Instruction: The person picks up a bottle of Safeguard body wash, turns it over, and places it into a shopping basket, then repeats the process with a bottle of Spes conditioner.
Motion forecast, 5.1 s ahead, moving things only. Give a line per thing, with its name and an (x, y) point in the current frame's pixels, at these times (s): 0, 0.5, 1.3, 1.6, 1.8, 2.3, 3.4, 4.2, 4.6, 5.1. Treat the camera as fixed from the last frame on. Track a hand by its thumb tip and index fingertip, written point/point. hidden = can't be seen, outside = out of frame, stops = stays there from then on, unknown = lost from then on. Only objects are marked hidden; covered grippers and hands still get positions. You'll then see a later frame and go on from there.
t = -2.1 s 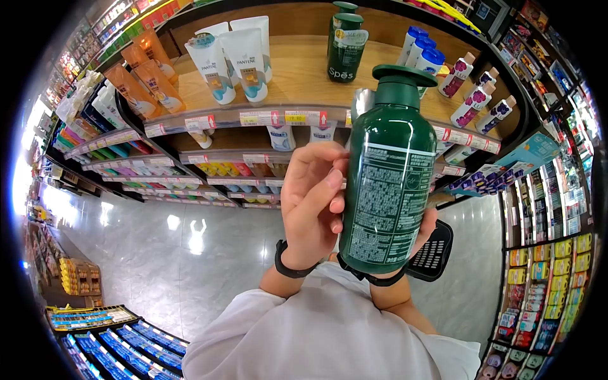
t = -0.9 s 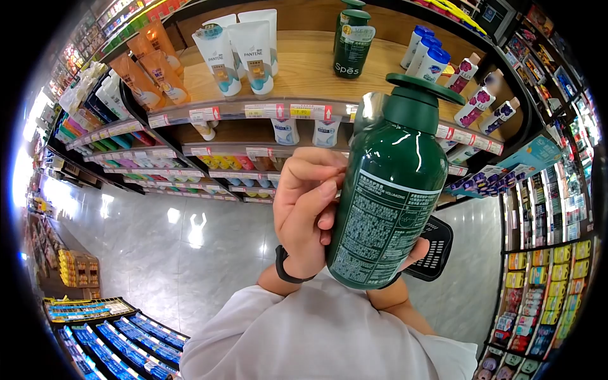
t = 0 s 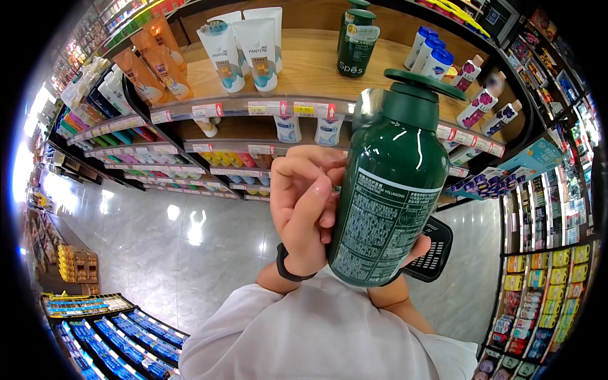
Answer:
green Spes conditioner pump bottle: (391, 184) (394, 177) (391, 176) (393, 175) (395, 175) (400, 173) (395, 174) (383, 177) (375, 178) (378, 179)
left hand: (322, 178)/(318, 171) (316, 173)/(320, 162) (323, 157)/(332, 157) (327, 158)/(335, 156) (331, 160)/(337, 156) (335, 167)/(339, 154) (316, 162)/(329, 165) (323, 160)/(331, 153) (315, 157)/(322, 158) (318, 158)/(324, 161)
right hand: (436, 238)/(350, 184) (433, 227)/(361, 185) (434, 221)/(357, 176) (424, 224)/(361, 175) (435, 220)/(365, 175) (440, 213)/(369, 168) (434, 209)/(364, 168) (428, 212)/(360, 174) (419, 212)/(349, 178) (424, 213)/(353, 177)

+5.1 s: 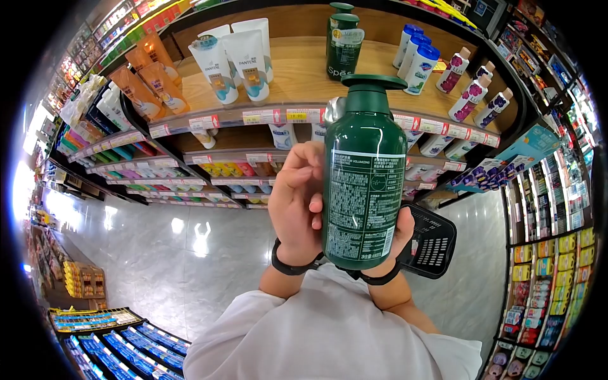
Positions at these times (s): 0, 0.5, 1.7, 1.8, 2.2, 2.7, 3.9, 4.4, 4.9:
green Spes conditioner pump bottle: (365, 176) (370, 173) (379, 175) (379, 175) (375, 175) stops
left hand: (305, 160)/(312, 162) (312, 156)/(319, 159) (321, 164)/(331, 159) (322, 162)/(331, 158) (318, 159)/(324, 160) (317, 158)/(325, 157) (320, 158)/(329, 155) stops
right hand: (414, 206)/(341, 176) (414, 202)/(350, 174) (421, 205)/(361, 176) (421, 205)/(362, 176) (417, 203)/(353, 177) (417, 203)/(352, 175) (417, 199)/(352, 171) unknown

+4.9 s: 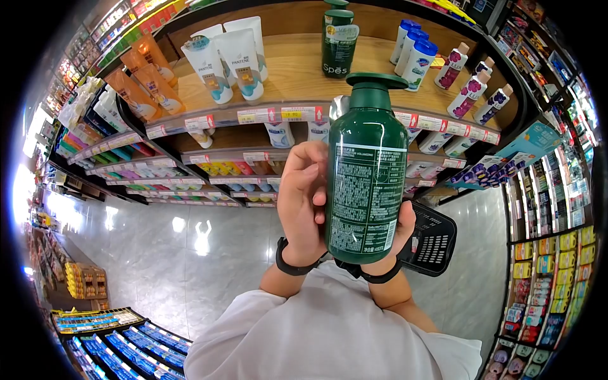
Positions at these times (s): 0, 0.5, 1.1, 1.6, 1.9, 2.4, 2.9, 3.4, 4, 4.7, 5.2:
green Spes conditioner pump bottle: (367, 171) (365, 176) (355, 179) (353, 181) (354, 178) (358, 176) (365, 176) (363, 170) (355, 166) (351, 161) (334, 162)
left hand: (311, 163)/(320, 157) (306, 166)/(316, 161) (296, 172)/(306, 165) (293, 172)/(303, 166) (295, 169)/(304, 164) (299, 167)/(310, 163) (310, 167)/(317, 161) (306, 163)/(315, 156) (298, 159)/(307, 153) (296, 155)/(305, 149) (275, 159)/(284, 153)
right hand: (412, 200)/(347, 171) (412, 204)/(343, 174) (404, 208)/(334, 178) (403, 209)/(332, 178) unknown

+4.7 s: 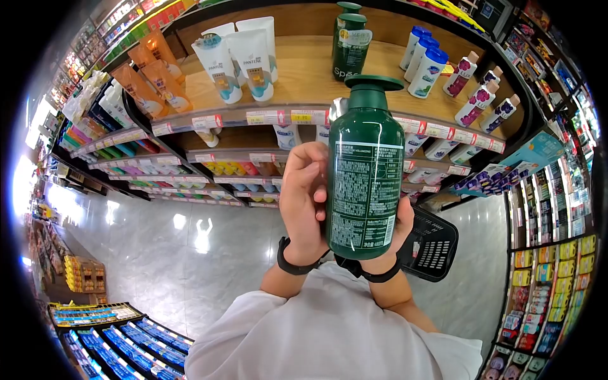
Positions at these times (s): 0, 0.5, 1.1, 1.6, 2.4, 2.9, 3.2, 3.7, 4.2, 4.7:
green Spes conditioner pump bottle: (365, 170) (348, 171) (309, 181) (341, 187) (378, 189) (377, 170) (376, 152) (371, 130) (378, 128) (380, 134)
left hand: (311, 161)/(320, 156) (290, 165)/(299, 160) (252, 181)/(256, 177) (287, 183)/(291, 179) (323, 173)/(329, 172) (326, 158)/(330, 155) (325, 142)/(329, 139) (321, 117)/(325, 112) (322, 109)/(327, 105) (321, 114)/(328, 111)
right hand: (411, 193)/(348, 165) (398, 191)/(334, 166) unknown

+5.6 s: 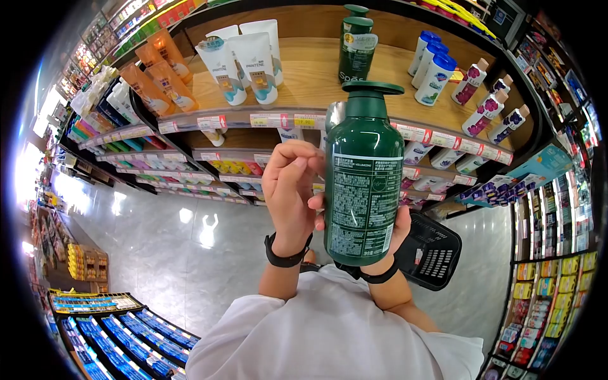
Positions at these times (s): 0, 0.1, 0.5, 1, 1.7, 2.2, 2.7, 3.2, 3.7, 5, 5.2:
green Spes conditioner pump bottle: (364, 177) (363, 178) (364, 185) (370, 198) (356, 194) (365, 192) (358, 190) (363, 192) (371, 195) (359, 197) (352, 194)
left hand: (300, 156)/(310, 152) (300, 157)/(309, 153) (301, 164)/(310, 159) (309, 174)/(317, 172) (288, 176)/(300, 172) (306, 172)/(313, 169) (305, 173)/(309, 172) (312, 180)/(312, 176) (292, 225)/(329, 149) (289, 279)/(318, 154) (290, 278)/(316, 155)
right hand: (417, 198)/(335, 168) (416, 200)/(335, 170) (415, 210)/(338, 174) (417, 228)/(350, 187) (406, 219)/(335, 181) (412, 219)/(344, 179) (410, 218)/(346, 183) (411, 219)/(348, 185) (408, 247)/(391, 172) (403, 238)/(412, 157) (406, 229)/(405, 153)

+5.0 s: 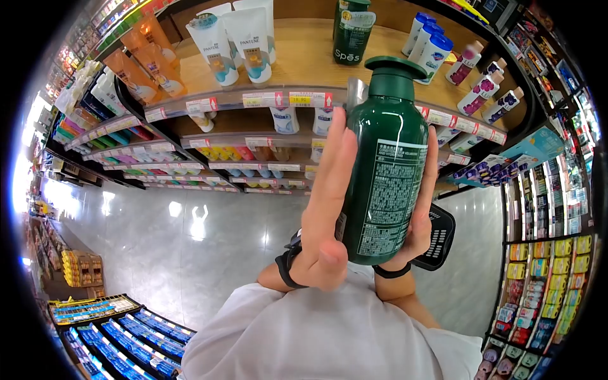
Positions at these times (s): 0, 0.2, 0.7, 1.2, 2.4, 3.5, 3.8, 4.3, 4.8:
green Spes conditioner pump bottle: (383, 164) (375, 162) (369, 155) (378, 157) (377, 165) (378, 157) (400, 142) (364, 182) (346, 220)
left hand: (323, 258)/(335, 120) (322, 257)/(333, 122) (357, 201)/(337, 117) (354, 185)/(338, 112) (386, 197)/(374, 116) (382, 185)/(367, 118) (382, 190)/(404, 143) (370, 200)/(360, 137) (367, 252)/(322, 151)
right hand: (429, 206)/(424, 128) (430, 197)/(418, 123) (424, 181)/(411, 116) (410, 202)/(428, 131) (356, 206)/(412, 120) (345, 207)/(413, 125) (356, 210)/(455, 138) (349, 227)/(386, 145) (338, 253)/(357, 178)

